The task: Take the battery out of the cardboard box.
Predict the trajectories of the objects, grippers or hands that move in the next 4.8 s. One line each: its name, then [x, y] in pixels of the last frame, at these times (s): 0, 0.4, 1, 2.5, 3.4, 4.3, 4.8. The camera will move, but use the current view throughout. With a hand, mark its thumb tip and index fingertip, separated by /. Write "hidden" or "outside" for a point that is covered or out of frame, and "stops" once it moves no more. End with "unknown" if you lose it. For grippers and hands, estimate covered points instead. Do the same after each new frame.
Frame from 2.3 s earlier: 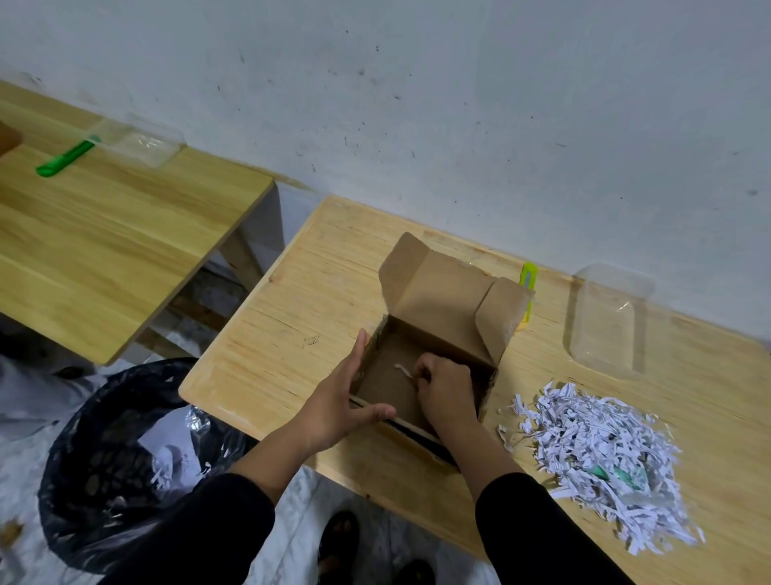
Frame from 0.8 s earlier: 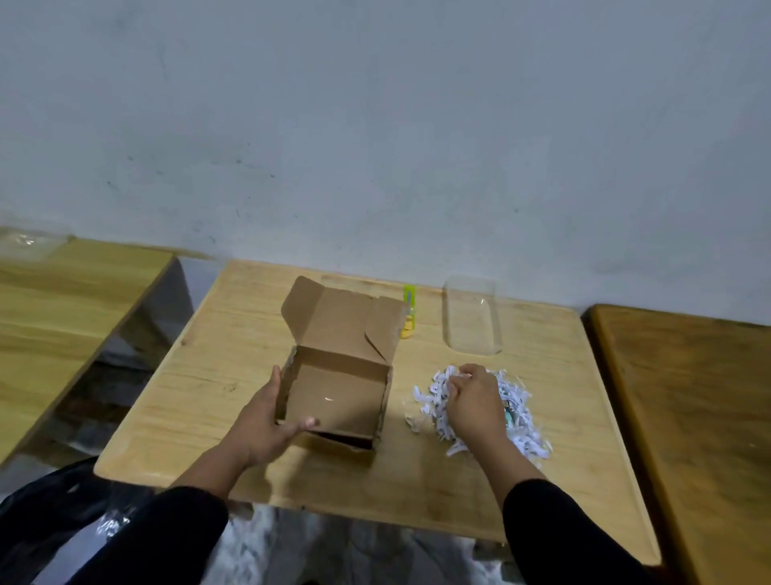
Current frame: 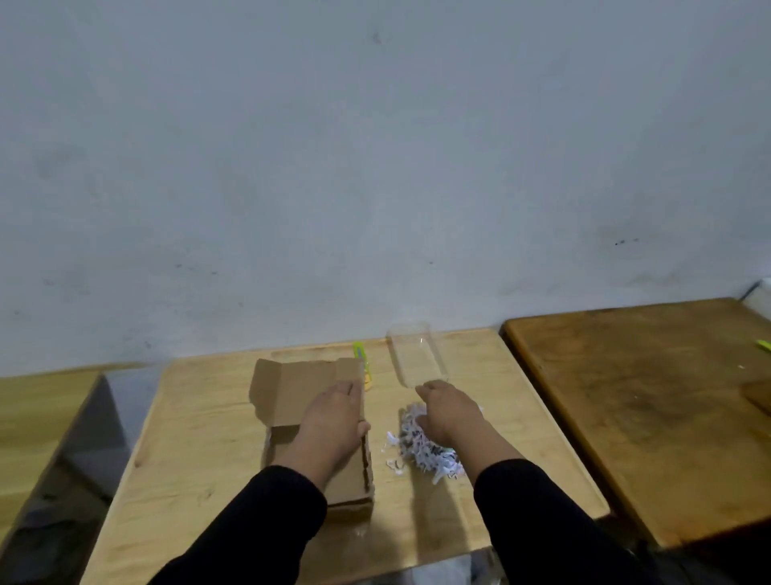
pile of shredded white paper: [428, 446] [454, 439] stops
teal battery pack on cardboard backing: hidden hidden hidden [440, 415] [468, 410] [472, 366] [471, 361]
left hand: [372, 413]/[360, 367] [446, 423]/[432, 376] [424, 433]/[431, 412] [455, 436]/[402, 412] [440, 460]/[402, 411] stops
right hand: [421, 410]/[418, 382] [458, 417]/[461, 383] [470, 415]/[463, 415] [463, 411]/[454, 404] [488, 418]/[490, 405] [490, 377]/[494, 363] [464, 435]/[461, 418]

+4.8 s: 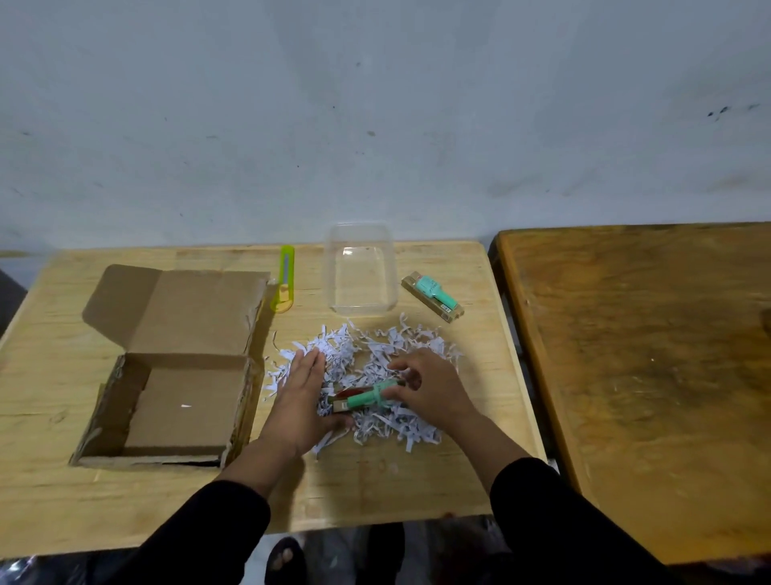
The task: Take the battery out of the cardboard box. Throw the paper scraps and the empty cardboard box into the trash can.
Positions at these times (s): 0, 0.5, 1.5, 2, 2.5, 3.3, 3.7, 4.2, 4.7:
pile of shredded white paper: [365, 386] [365, 386] [365, 386] [365, 386] [365, 386] [388, 389] [378, 385] [370, 391] [401, 403]
teal battery pack on cardboard backing: [366, 396] [366, 398] [433, 302] stops
left hand: [354, 414]/[318, 346] [355, 416]/[318, 347] [355, 412]/[318, 346] [362, 413]/[318, 346] [358, 412]/[319, 345] [372, 432]/[354, 358] [356, 435]/[362, 337] [365, 403]/[370, 360] [382, 428]/[405, 386]
right hand: [383, 388]/[389, 364] [398, 402]/[395, 363] [444, 316]/[458, 300] [441, 316]/[459, 292] [458, 336]/[453, 330] [418, 435]/[428, 353] [392, 429]/[391, 345] [372, 401]/[374, 349] [404, 431]/[420, 368]

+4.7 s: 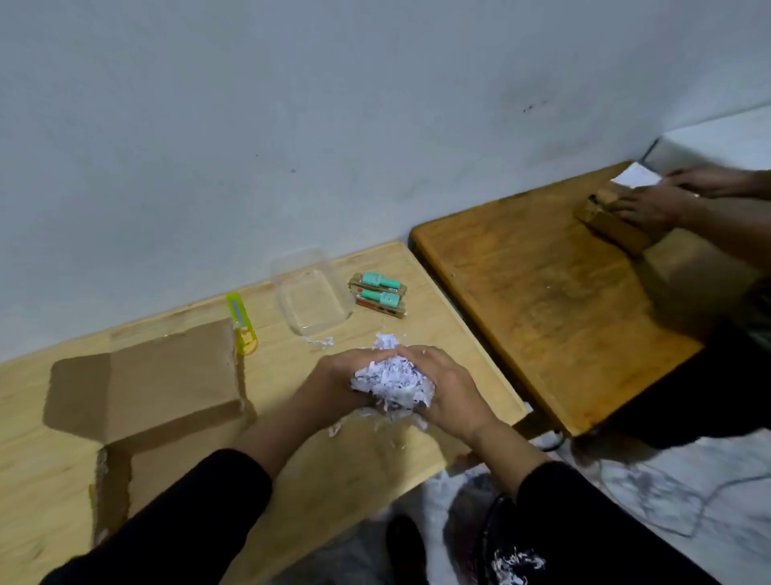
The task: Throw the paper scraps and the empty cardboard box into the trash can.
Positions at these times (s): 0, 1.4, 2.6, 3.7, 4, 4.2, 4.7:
pile of shredded white paper: [392, 381] [546, 570] [514, 559] stops
small clump of white paper scraps: hidden hidden [350, 401] [393, 382] [393, 412] [386, 424] [387, 404]
left hand: [390, 397]/[393, 360] [642, 553]/[626, 508] [379, 444]/[311, 427] [407, 393]/[383, 372] [406, 421]/[379, 390] [360, 424]/[332, 400] [344, 432]/[325, 406]
right hand: [403, 400]/[398, 345] [671, 567]/[671, 531] [412, 460]/[424, 386] [399, 387]/[387, 357] [407, 422]/[395, 390] [389, 456]/[388, 392] [386, 415]/[378, 386]

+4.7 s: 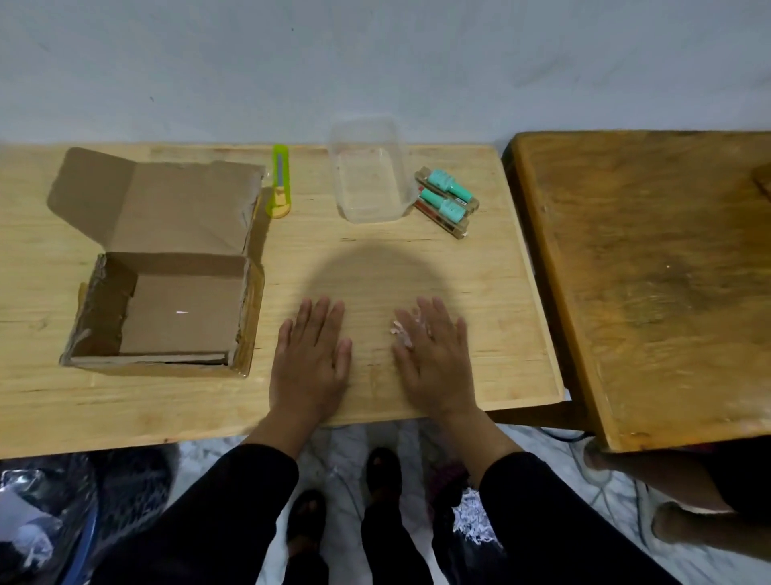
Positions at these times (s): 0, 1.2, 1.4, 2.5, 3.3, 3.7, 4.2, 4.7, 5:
small clump of white paper scraps: [404, 329] [404, 339] [403, 337] [580, 514] hidden hidden hidden hidden hidden
left hand: [346, 340]/[337, 305] [346, 339]/[336, 303] [347, 339]/[337, 303] [471, 412]/[462, 362] [464, 407]/[456, 363] [479, 378]/[464, 344] [209, 178]/[184, 140] [119, 285]/[70, 238] [142, 319]/[83, 250]
right hand: [397, 341]/[401, 307] [389, 329]/[408, 335] [395, 329]/[408, 337] [574, 482]/[566, 511] [570, 534]/[608, 512] [586, 438]/[621, 391] [347, 221]/[402, 144] [200, 300]/[253, 244] [217, 301]/[248, 267]

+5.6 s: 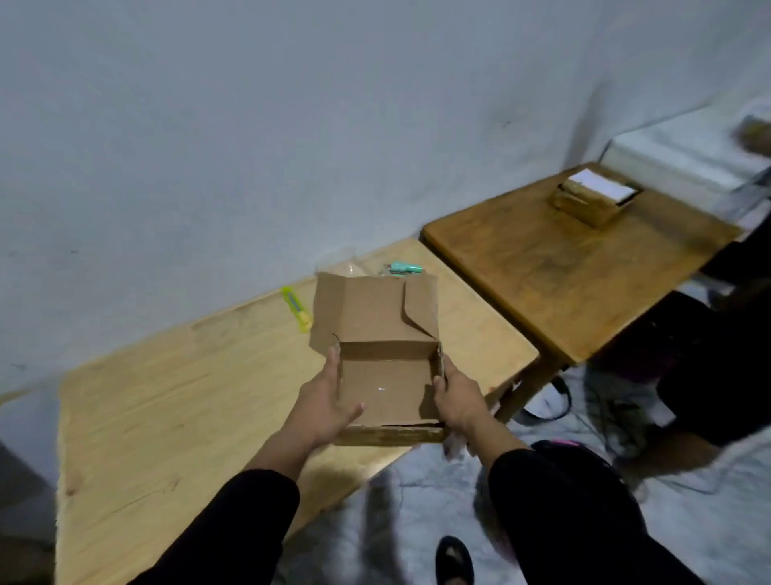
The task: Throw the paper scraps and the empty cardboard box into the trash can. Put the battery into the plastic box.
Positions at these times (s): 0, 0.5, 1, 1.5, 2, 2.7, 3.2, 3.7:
brown cardboard box: [383, 359] [598, 414] [692, 470] [687, 487] hidden hidden hidden hidden
teal battery pack on cardboard backing: [405, 268] [405, 268] [405, 268] [405, 268] [405, 268] [405, 268] [392, 265] [375, 238]
teal battery pack on cardboard backing: [402, 281] [402, 281] [402, 281] [402, 281] [402, 281] [402, 281] [399, 279] [377, 252]
left hand: [368, 401]/[334, 340] [567, 448]/[550, 376] [638, 443]/[619, 403] [646, 340]/[618, 317] [485, 241]/[456, 225] [361, 289]/[327, 278] [353, 280]/[323, 267] [348, 282]/[323, 269]
right hand: [438, 372]/[443, 348] [663, 453]/[661, 431] [711, 464]/[710, 450] [686, 350]/[691, 331] [542, 241]/[549, 213] [407, 279]/[410, 248] [400, 281]/[400, 256] [375, 255]/[384, 235]

